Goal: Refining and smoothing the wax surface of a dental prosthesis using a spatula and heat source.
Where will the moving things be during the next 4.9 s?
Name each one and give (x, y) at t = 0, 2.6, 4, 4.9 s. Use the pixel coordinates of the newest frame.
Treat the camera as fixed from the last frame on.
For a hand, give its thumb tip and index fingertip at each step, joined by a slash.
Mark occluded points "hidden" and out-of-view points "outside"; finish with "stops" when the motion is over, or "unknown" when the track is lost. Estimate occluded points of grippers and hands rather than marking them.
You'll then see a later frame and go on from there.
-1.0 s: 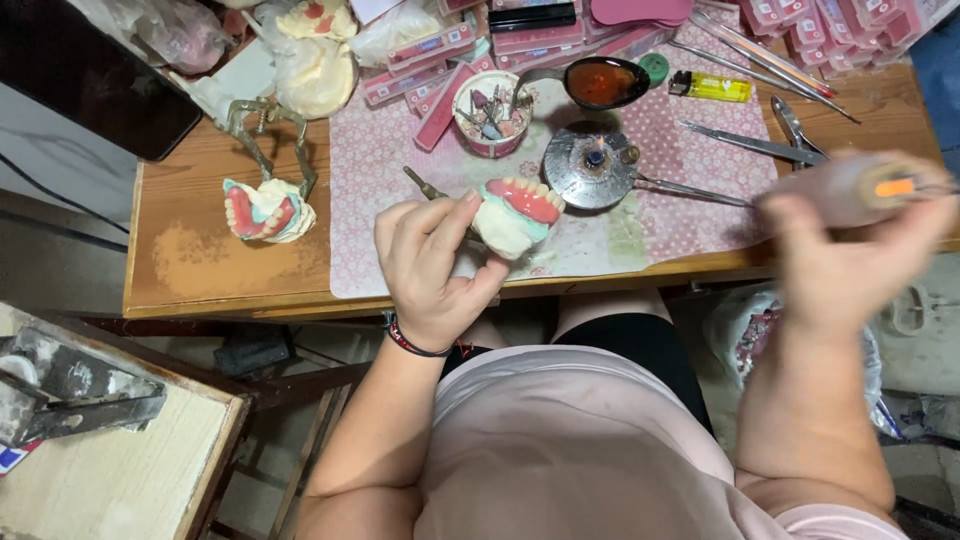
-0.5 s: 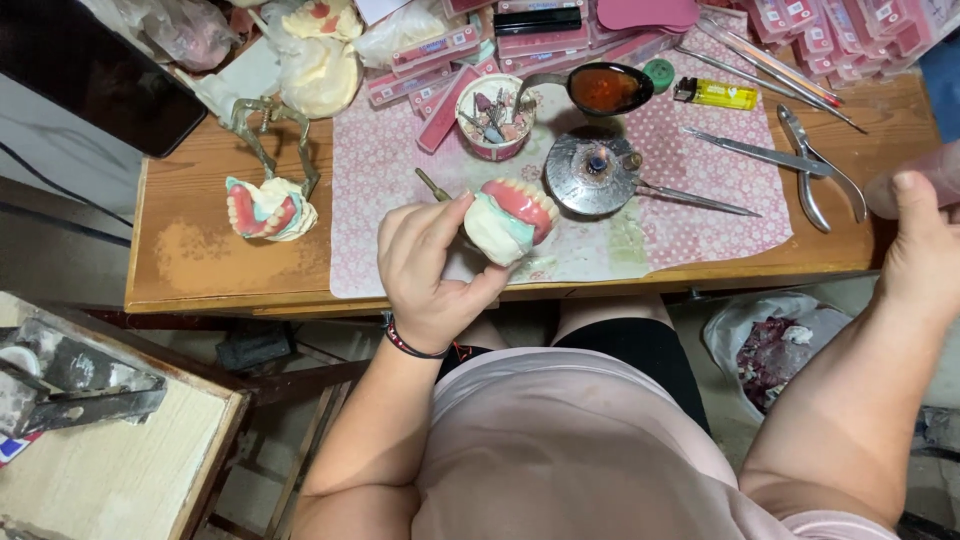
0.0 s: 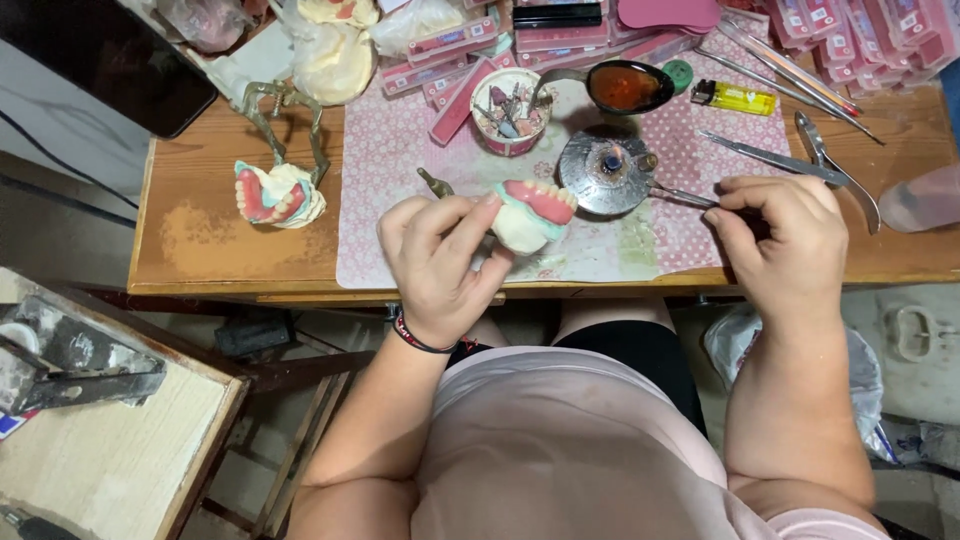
upper wax denture on cast with articulator arm: (526, 214) (370, 275) (450, 230) (434, 237)
plastic alcohol torch bottle: (922, 201) hidden (552, 275) (535, 273)
left hand: (504, 229)/(494, 202) (354, 318)/(375, 247) (491, 243)/(432, 189) (457, 233)/(408, 197)
right hand: (709, 203)/(727, 207) (811, 181)/(811, 177) (545, 332)/(571, 244) (522, 309)/(559, 240)

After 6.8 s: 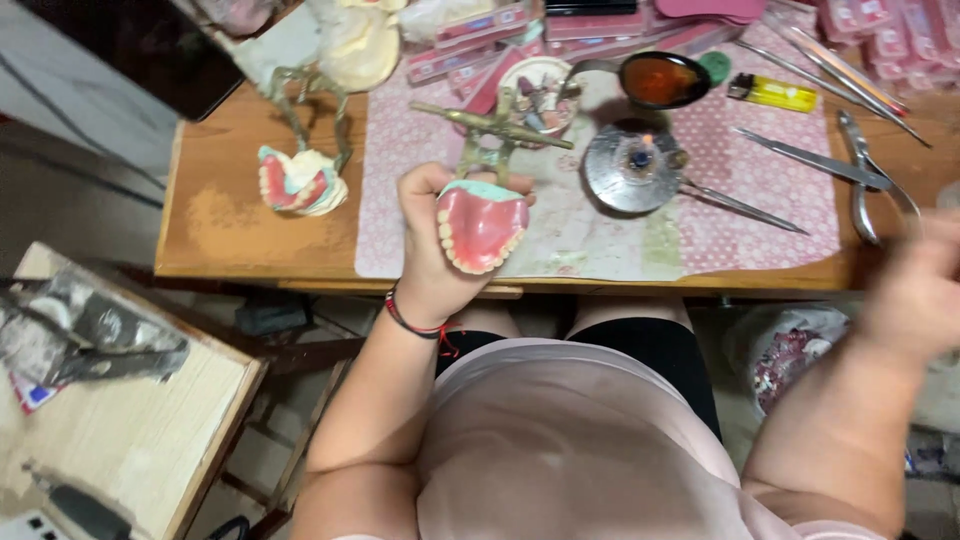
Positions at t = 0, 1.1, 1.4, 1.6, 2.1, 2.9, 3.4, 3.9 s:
upper wax denture on cast with articulator arm: (482, 214) (520, 227) (522, 225) (522, 226) (526, 230) stops
metal wax spatula: (741, 207) (742, 182) (749, 182) (751, 180) (787, 137) (754, 176) (663, 250) (666, 248)
left hand: (524, 235)/(457, 200) (539, 241)/(496, 199) (540, 241)/(496, 200) (541, 243)/(498, 202) (540, 245)/(501, 204) (543, 240)/(507, 214) stops

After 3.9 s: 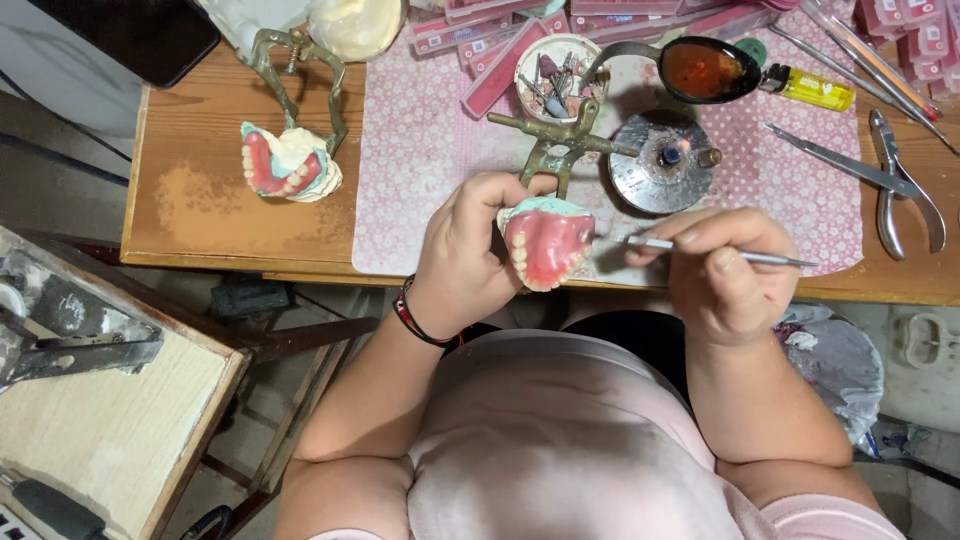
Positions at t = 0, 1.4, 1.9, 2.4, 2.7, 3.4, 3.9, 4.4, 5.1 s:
upper wax denture on cast with articulator arm: (547, 231) (549, 232) (551, 232) (550, 234) (552, 235) (551, 233) (541, 216) (530, 201) (536, 205)
plastic alcohol torch bottle: outside outside outside outside outside outside outside outside (621, 252)
metal wax spatula: (699, 251) (782, 176) (785, 176) (776, 187) (694, 268) (803, 237) (759, 190) (776, 197) (776, 197)
left hand: (560, 242)/(518, 202) (560, 242)/(521, 204) (561, 243)/(520, 203) (560, 240)/(521, 205) (557, 235)/(528, 206) (554, 236)/(526, 203) (563, 238)/(515, 185) (556, 226)/(508, 175) (547, 219)/(509, 169)
right hand: (714, 254)/(690, 239) (803, 160)/(774, 165) (805, 162)/(776, 165) (792, 175)/(764, 178) (699, 269)/(684, 255) (806, 251)/(780, 224) (780, 199)/(766, 190) outside (601, 303)/(651, 222)

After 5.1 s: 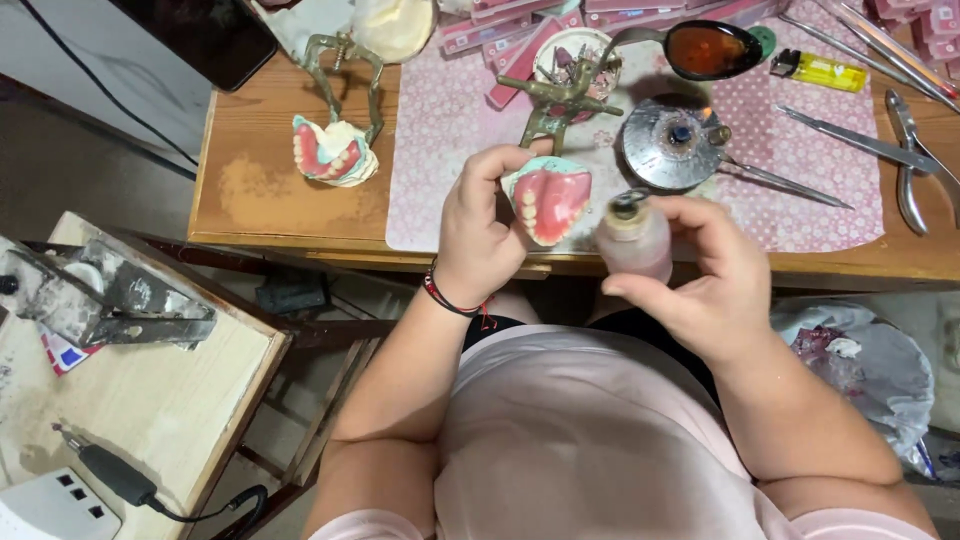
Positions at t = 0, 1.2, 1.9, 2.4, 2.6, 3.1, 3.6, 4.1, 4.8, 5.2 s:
upper wax denture on cast with articulator arm: (549, 192) (534, 199) (533, 192) (532, 192) (534, 191) (532, 193) (522, 197) (512, 203) (507, 195) (503, 195)
plastic alcohol torch bottle: (633, 240) (629, 244) (637, 249) (624, 268) (620, 265) (603, 273) (663, 261) (924, 232) (560, 277) (614, 277)
left hand: (559, 205)/(524, 159) (556, 218)/(507, 171) (553, 218)/(504, 168) (555, 219)/(504, 165) (554, 219)/(503, 166) (555, 219)/(503, 168) (547, 215)/(493, 171) (546, 229)/(493, 163) (542, 212)/(484, 165) (528, 202)/(478, 165)
right hand: (612, 284)/(658, 208) (604, 277)/(652, 213) (606, 289)/(665, 216) (595, 309)/(653, 235) (590, 306)/(654, 230) (574, 317)/(635, 238) (634, 302)/(699, 229) (907, 216)/(865, 229) (539, 329)/(582, 233) (595, 328)/(646, 239)

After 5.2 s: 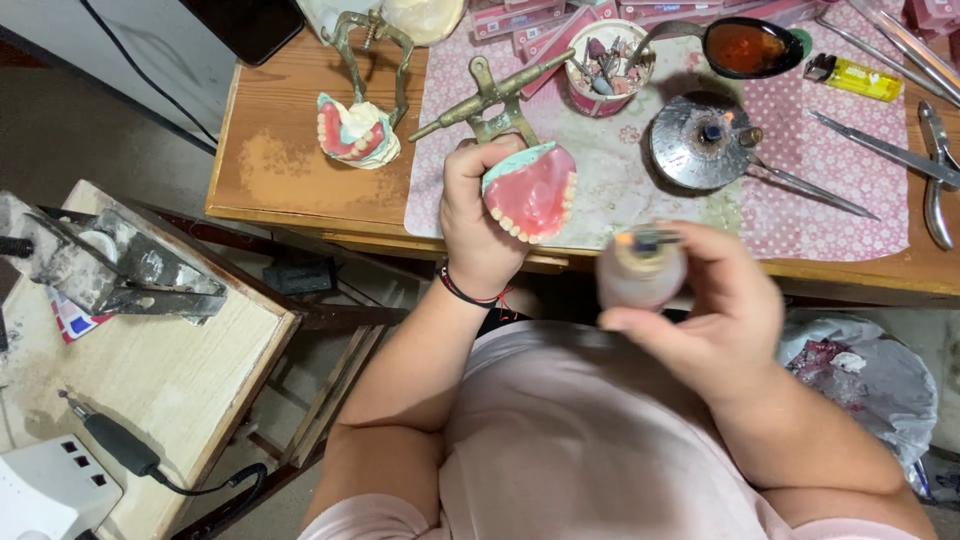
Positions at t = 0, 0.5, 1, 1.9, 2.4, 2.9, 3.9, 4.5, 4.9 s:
upper wax denture on cast with articulator arm: (526, 183) (536, 177) (566, 180) (584, 183) (581, 188) stops
plastic alcohol torch bottle: (641, 270) outside outside stops
metal wax spatula: (810, 191) (810, 191) (810, 191) (831, 155) (832, 161) (830, 163) (700, 239) (702, 257) (737, 251)
left hand: (551, 192)/(504, 151) (563, 186)/(520, 142) (572, 200)/(566, 131) (551, 221)/(588, 143) (553, 214)/(588, 148) (555, 215)/(589, 154) (581, 208)/(595, 154) (577, 208)/(592, 151) (560, 205)/(590, 150)
right hand: (613, 323)/(671, 235) outside (947, 209)/(950, 222) (854, 146)/(823, 145) (850, 152)/(824, 152) (851, 154)/(823, 154) (718, 238)/(690, 234) (713, 254)/(688, 252) (773, 258)/(738, 248)

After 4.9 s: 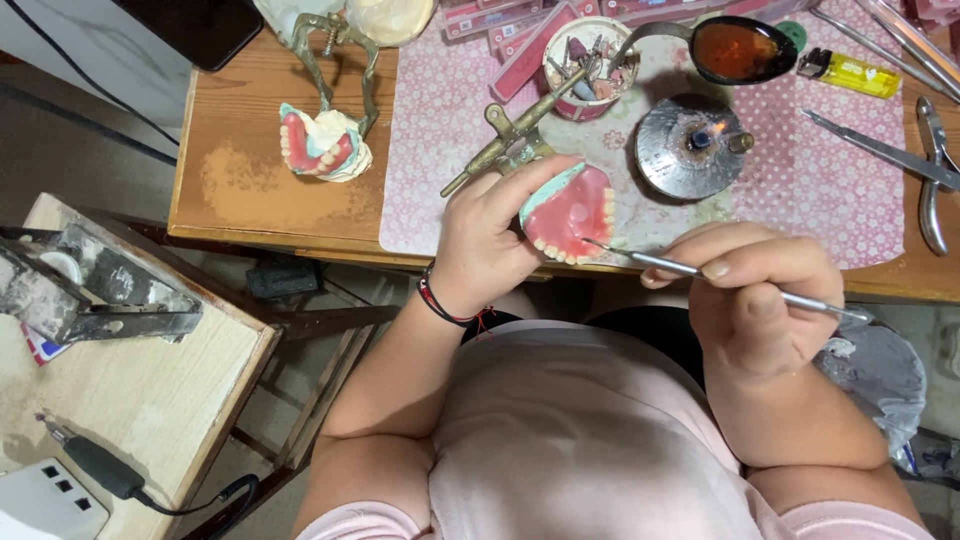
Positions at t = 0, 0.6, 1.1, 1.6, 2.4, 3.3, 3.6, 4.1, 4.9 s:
upper wax denture on cast with articulator arm: (562, 207) (541, 194) (542, 199) (539, 205) (535, 208) (535, 213) stops
metal wax spatula: (725, 279) (782, 189) (801, 194) stops
slim metal wax carver: (897, 62) (897, 62) (897, 62) (897, 53) hidden (716, 231) (716, 229) stops
left hand: (541, 218)/(571, 162) (550, 219)/(535, 155) (548, 218)/(545, 158) (516, 243)/(542, 172) (510, 238)/(542, 173) (497, 239)/(546, 174) (500, 237)/(546, 175) stops
right hand: (763, 291)/(726, 274) (805, 199)/(796, 194) outside (944, 86)/(929, 55) unknown

